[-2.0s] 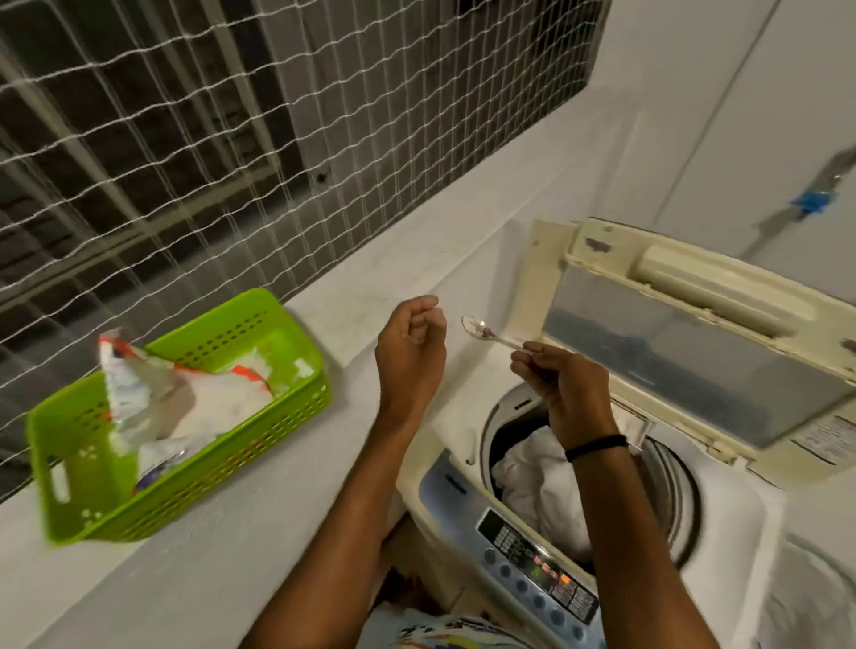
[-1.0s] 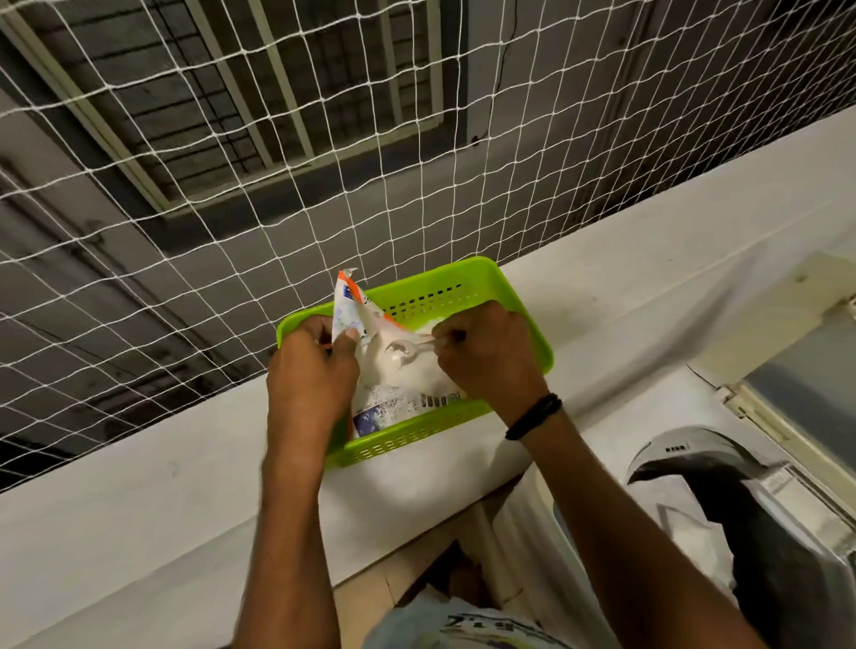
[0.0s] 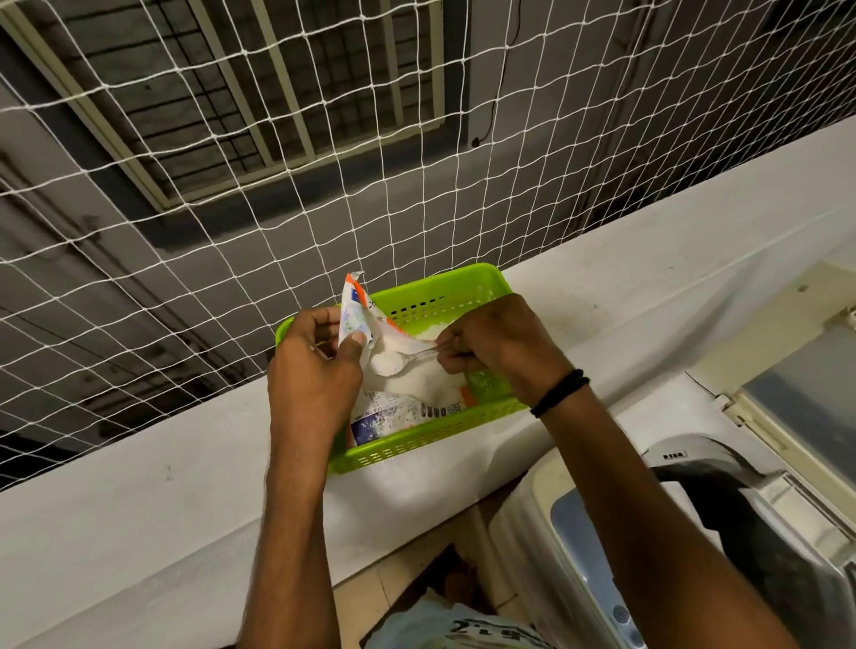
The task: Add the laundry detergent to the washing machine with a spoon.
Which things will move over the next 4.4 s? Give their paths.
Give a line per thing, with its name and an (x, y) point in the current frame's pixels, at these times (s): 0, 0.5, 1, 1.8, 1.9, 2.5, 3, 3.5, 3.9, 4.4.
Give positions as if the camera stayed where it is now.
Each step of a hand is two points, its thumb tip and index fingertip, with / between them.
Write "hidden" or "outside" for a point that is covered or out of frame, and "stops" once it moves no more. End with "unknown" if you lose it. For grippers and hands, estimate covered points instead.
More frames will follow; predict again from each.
metal spoon: (408, 357) (442, 345) (459, 341) (777, 425) (837, 461) outside (833, 539) outside (825, 441) (630, 343)
white and orange detergent bag: (393, 375) (398, 369) (401, 362) (358, 357) stops
left hand: (358, 328)/(347, 309) (371, 332)/(348, 302) (364, 312)/(345, 293) (734, 356)/(734, 336) (775, 377)/(774, 358) (783, 482)/(805, 487) (768, 493)/(776, 501) (786, 469)/(815, 474) (837, 372)/(834, 353) (581, 280)/(587, 262)
right hand: (456, 347)/(461, 354) (490, 328)/(475, 338) (531, 338)/(509, 338) outside/(847, 465) outside outside (847, 585)/(849, 558) outside outside (694, 378)/(674, 361)

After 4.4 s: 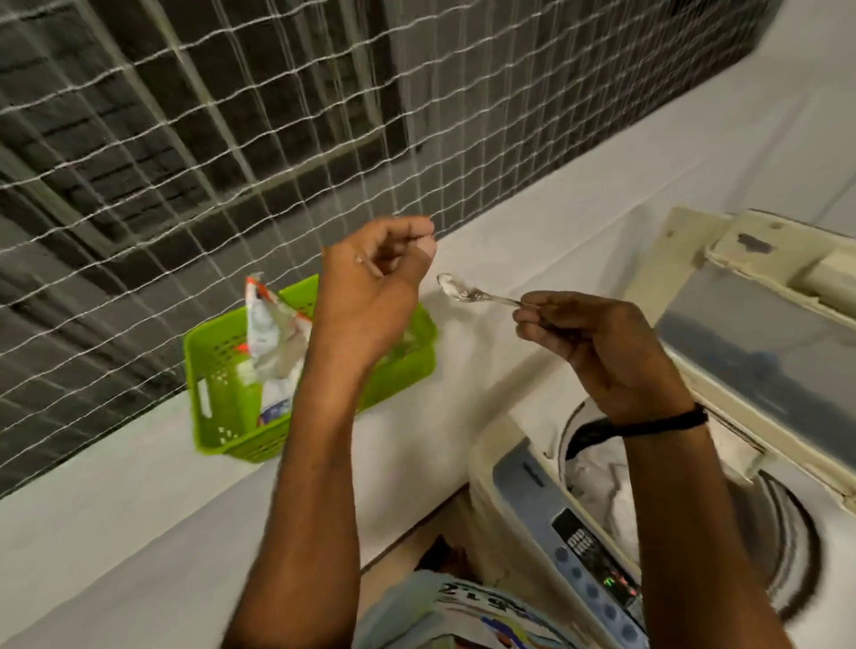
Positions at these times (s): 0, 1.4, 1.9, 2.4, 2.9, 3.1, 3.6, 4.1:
metal spoon: (483, 296) (313, 359) (325, 317) (406, 310) (635, 344) (738, 384) (771, 447) (746, 447)
white and orange detergent bag: (277, 355) (316, 374) (308, 365) (336, 357) stops
left hand: (413, 245)/(417, 229) (252, 324)/(249, 334) (233, 299)/(232, 291) (312, 273)/(311, 263) (534, 278)/(538, 268) (643, 314)/(648, 303) (695, 402)/(700, 401) (682, 424)/(678, 407)
right hand: (537, 316)/(519, 305) (357, 329)/(342, 341) (387, 297)/(363, 303) (481, 311)/(454, 304) (711, 381)/(687, 361) (822, 433)/(796, 409) (781, 481)/(778, 469) (756, 496)/(758, 464)

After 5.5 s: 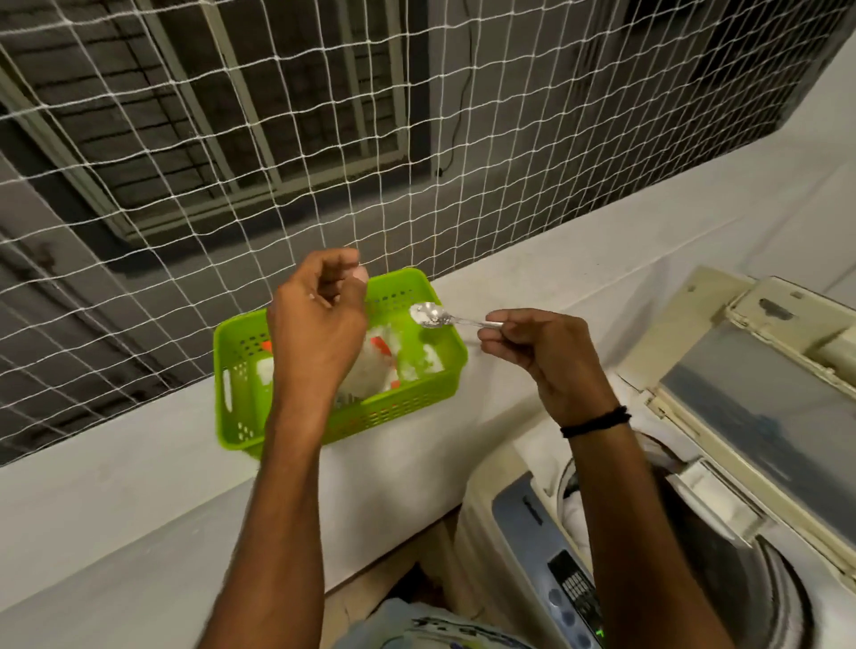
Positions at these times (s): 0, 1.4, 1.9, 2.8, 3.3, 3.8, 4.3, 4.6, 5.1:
metal spoon: (452, 318) (333, 370) (357, 345) (382, 325) (541, 343) (761, 463) (786, 513) (767, 520) (758, 512)
white and orange detergent bag: (368, 371) (326, 368) (332, 368) (339, 362) (323, 360) stops
left hand: (360, 269)/(358, 254) (283, 318)/(285, 320) (278, 316)/(278, 314) (283, 284)/(274, 273) (466, 281)/(465, 268) (671, 385)/(681, 374) (698, 463)/(697, 462) (688, 474)/(676, 481) (682, 480)/(673, 475)
right hand: (507, 334)/(490, 325) (372, 348)/(374, 365) (411, 324)/(394, 333) (446, 328)/(423, 324) (624, 375)/(600, 362) (806, 509)/(800, 495) (797, 543)/(793, 539) (764, 565)/(752, 542) (761, 555)/(755, 524)

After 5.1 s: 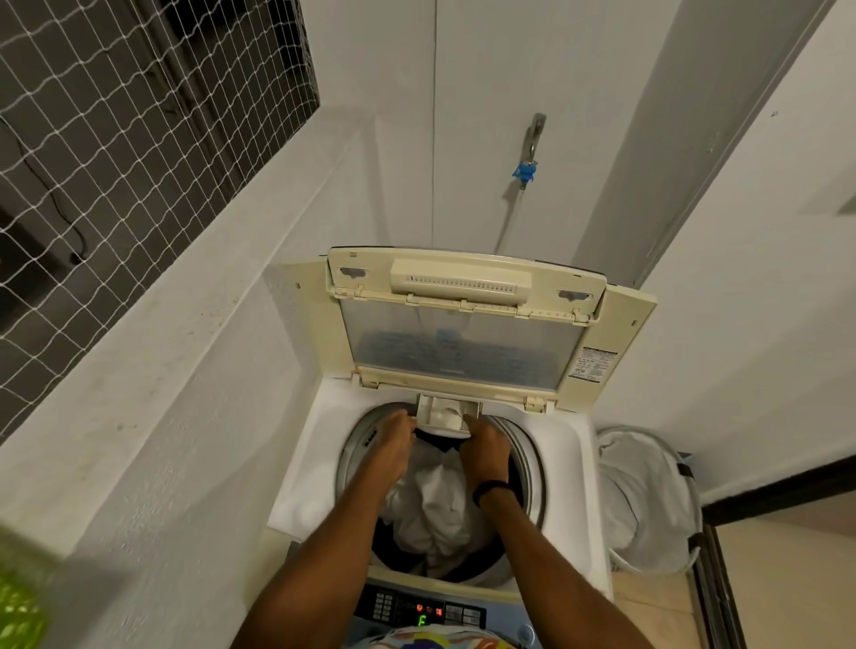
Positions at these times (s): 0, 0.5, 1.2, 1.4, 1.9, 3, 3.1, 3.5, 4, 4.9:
metal spoon: (457, 415) (441, 400) (267, 387) (155, 409) outside outside outside outside outside (412, 399)
left hand: (413, 428)/(411, 425) (378, 390)/(379, 379) (93, 379)/(64, 350) outside outside outside outside outside outside (290, 390)/(286, 378)
right hand: (474, 445)/(462, 424) (464, 420)/(459, 419) (316, 406)/(304, 396) (222, 429)/(208, 415) outside outside outside outside outside (458, 417)/(447, 419)

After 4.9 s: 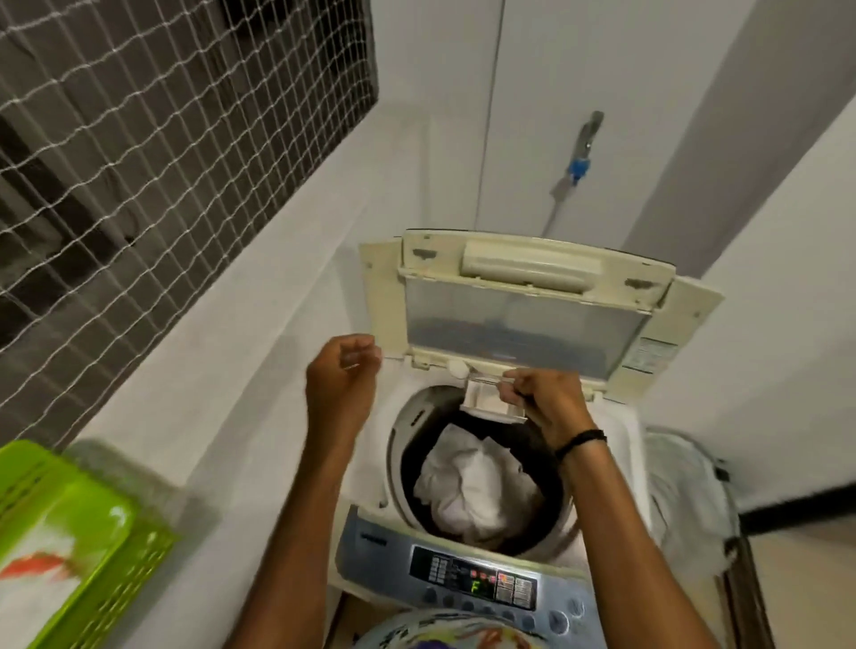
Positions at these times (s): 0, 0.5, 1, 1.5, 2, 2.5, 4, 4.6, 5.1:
metal spoon: (476, 375) (513, 390) (510, 385) (417, 365) (94, 499) outside hidden hidden hidden
left hand: (376, 354)/(373, 343) (458, 372)/(466, 391) (444, 369)/(454, 387) (312, 343)/(317, 332) outside outside (482, 402)/(481, 407) unknown
right hand: (522, 394)/(510, 395) (530, 415)/(522, 396) (529, 405)/(521, 393) (452, 377)/(444, 371) (185, 460)/(161, 464) outside/(3, 600) (498, 408)/(497, 415) (512, 389)/(507, 398) (510, 386)/(505, 394)

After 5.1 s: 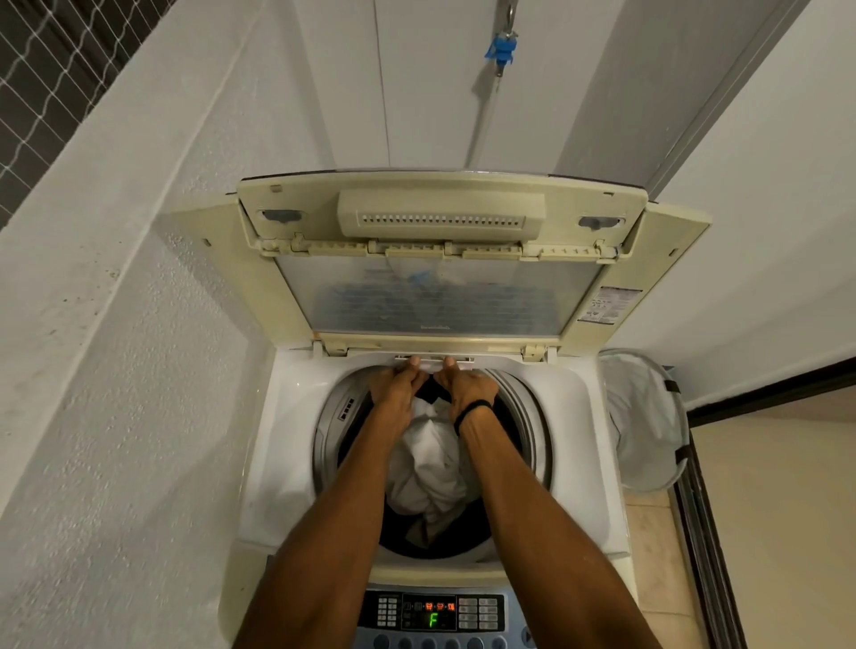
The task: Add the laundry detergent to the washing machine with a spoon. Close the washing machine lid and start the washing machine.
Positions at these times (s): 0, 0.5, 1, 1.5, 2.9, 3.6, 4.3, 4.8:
white detergent dispenser drawer: (432, 363) (435, 365) (440, 379) (440, 379) hidden hidden hidden hidden
folding washing machine lid: (439, 265) (439, 265) (439, 265) (434, 292) (435, 460) stops
left hand: (420, 361)/(423, 366) (419, 366)/(420, 374) (391, 119)/(370, 105) (432, 278)/(380, 298) outside/(370, 586) outside/(368, 586) outside/(343, 587) outside/(342, 588)
right hand: (448, 358)/(445, 365) (441, 369)/(446, 388) (480, 154)/(481, 174) (450, 307)/(503, 309) outside outside outside outside/(538, 644)

